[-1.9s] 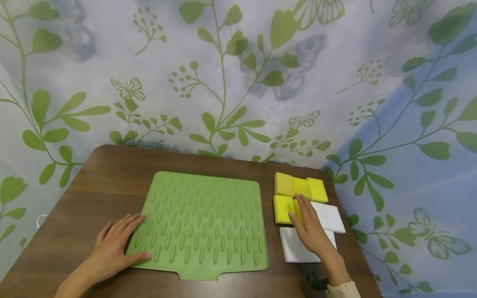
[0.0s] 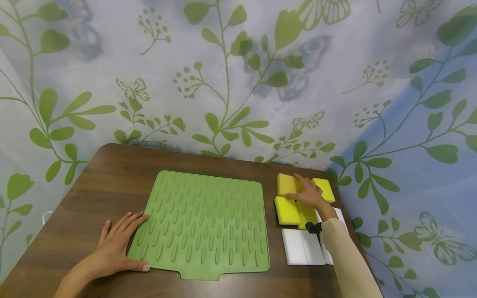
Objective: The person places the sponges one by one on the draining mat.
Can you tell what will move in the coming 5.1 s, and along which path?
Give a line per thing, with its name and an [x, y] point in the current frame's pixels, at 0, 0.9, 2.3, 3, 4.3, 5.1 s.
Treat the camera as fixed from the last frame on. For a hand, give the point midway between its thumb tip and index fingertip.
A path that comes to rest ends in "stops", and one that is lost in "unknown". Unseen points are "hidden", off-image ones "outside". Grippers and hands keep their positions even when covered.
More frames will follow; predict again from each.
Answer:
pale yellow sponge: [287, 185] [285, 182] [260, 176] [233, 183] [181, 178] [166, 177]
right hand: [294, 184] [292, 183] [266, 177] [239, 183] [185, 178] [170, 177]

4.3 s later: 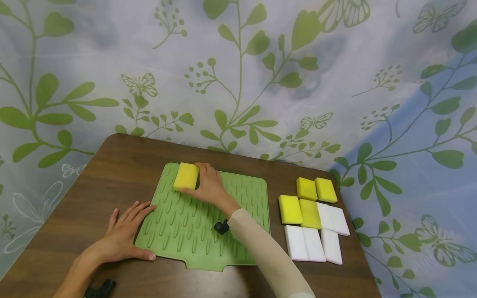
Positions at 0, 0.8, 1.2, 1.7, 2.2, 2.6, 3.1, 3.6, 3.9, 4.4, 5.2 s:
pale yellow sponge: [186, 176] [171, 176] stops
right hand: [191, 176] [176, 175] [176, 175] [176, 174] [176, 173] [178, 174] [194, 175] [233, 172] [254, 173] [285, 175] [314, 182]

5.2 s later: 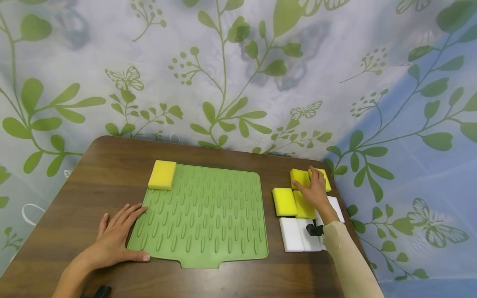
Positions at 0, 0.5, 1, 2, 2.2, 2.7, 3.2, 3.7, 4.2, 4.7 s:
yellow sponge: [300, 179] [296, 177] [295, 177] [295, 174] [290, 171] [273, 168] [257, 169] [234, 170] [212, 171] [195, 171]
right hand: [307, 173] [302, 174] [302, 177] [300, 174] [295, 171] [278, 168] [260, 168] [236, 169] [215, 170] [197, 170]

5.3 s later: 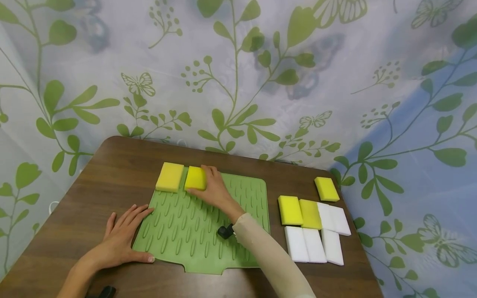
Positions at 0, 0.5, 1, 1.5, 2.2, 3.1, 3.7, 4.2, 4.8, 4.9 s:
yellow sponge: [326, 189] [326, 189] [326, 189] [326, 189] [326, 189] [326, 189] [325, 186] [324, 186] [317, 183] [317, 183]
right hand: [198, 177] [197, 178] [201, 179] [201, 181] [207, 175] [296, 173] [331, 183] [332, 188] [325, 184] [324, 183]

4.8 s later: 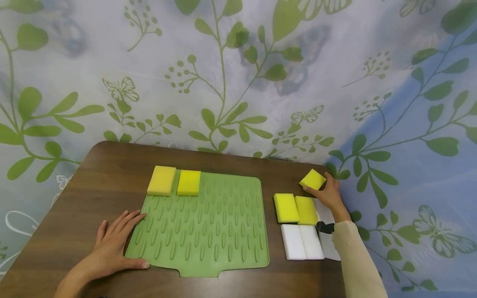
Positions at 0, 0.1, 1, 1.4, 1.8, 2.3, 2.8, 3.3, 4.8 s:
yellow sponge: [313, 180] [312, 180] [312, 180] [306, 176] [297, 174] [274, 175] [254, 179] [231, 183] [212, 185]
right hand: [321, 180] [320, 180] [320, 181] [314, 177] [303, 176] [280, 176] [260, 180] [235, 184] [216, 186]

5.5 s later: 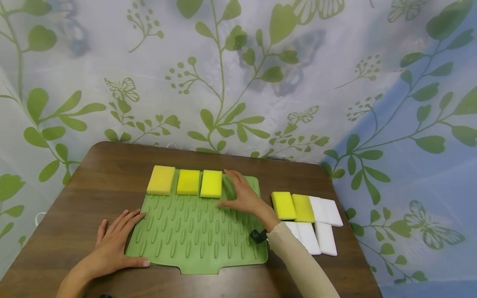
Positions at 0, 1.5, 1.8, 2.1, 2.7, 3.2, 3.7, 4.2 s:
yellow sponge: [283, 205] [283, 203] [283, 202] [283, 200] [283, 199] [274, 195] [257, 188] [244, 186]
white sponge: [292, 229] [292, 229] [290, 233] [291, 228] [286, 242] stops
right hand: [225, 187] [288, 204] [287, 203] [287, 202] [287, 200] [277, 196] [260, 189] [246, 186]

